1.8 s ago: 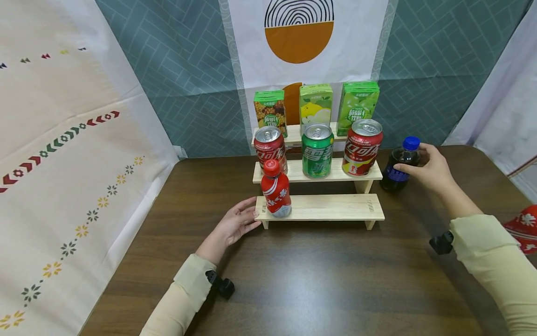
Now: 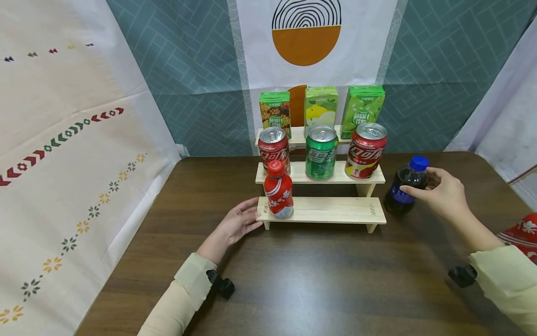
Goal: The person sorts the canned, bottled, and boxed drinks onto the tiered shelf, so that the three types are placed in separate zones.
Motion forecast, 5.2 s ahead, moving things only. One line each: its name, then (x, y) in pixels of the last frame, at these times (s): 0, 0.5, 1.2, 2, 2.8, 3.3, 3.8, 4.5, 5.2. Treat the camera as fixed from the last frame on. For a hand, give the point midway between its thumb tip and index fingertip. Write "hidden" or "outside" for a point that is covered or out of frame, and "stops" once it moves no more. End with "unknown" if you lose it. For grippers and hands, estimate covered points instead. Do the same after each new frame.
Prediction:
dark cola bottle with blue cap: (406, 187) (408, 181) (387, 192) (345, 197) (325, 191) stops
right hand: (412, 179) (414, 174) (390, 188) (346, 191) (326, 187) (324, 183) (323, 181) (342, 179) (396, 169)

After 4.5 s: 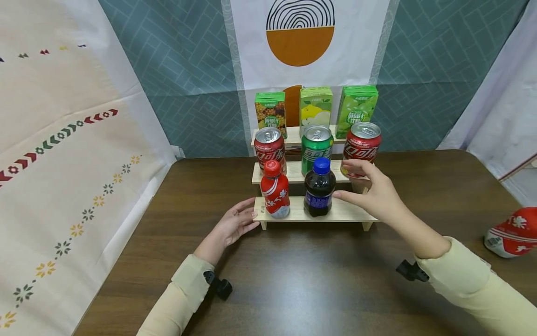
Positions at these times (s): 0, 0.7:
right hand: (338, 178) (390, 168)

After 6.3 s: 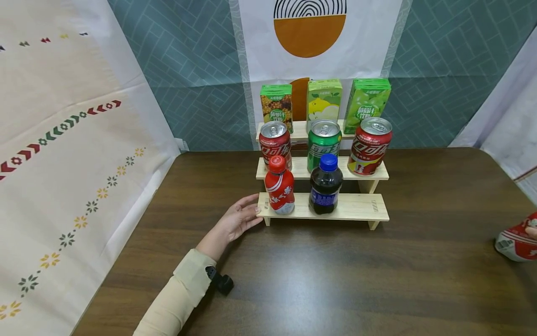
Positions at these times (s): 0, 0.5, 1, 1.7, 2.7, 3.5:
red and white bottle with red cap: hidden hidden hidden (480, 199) (428, 189) (384, 188)

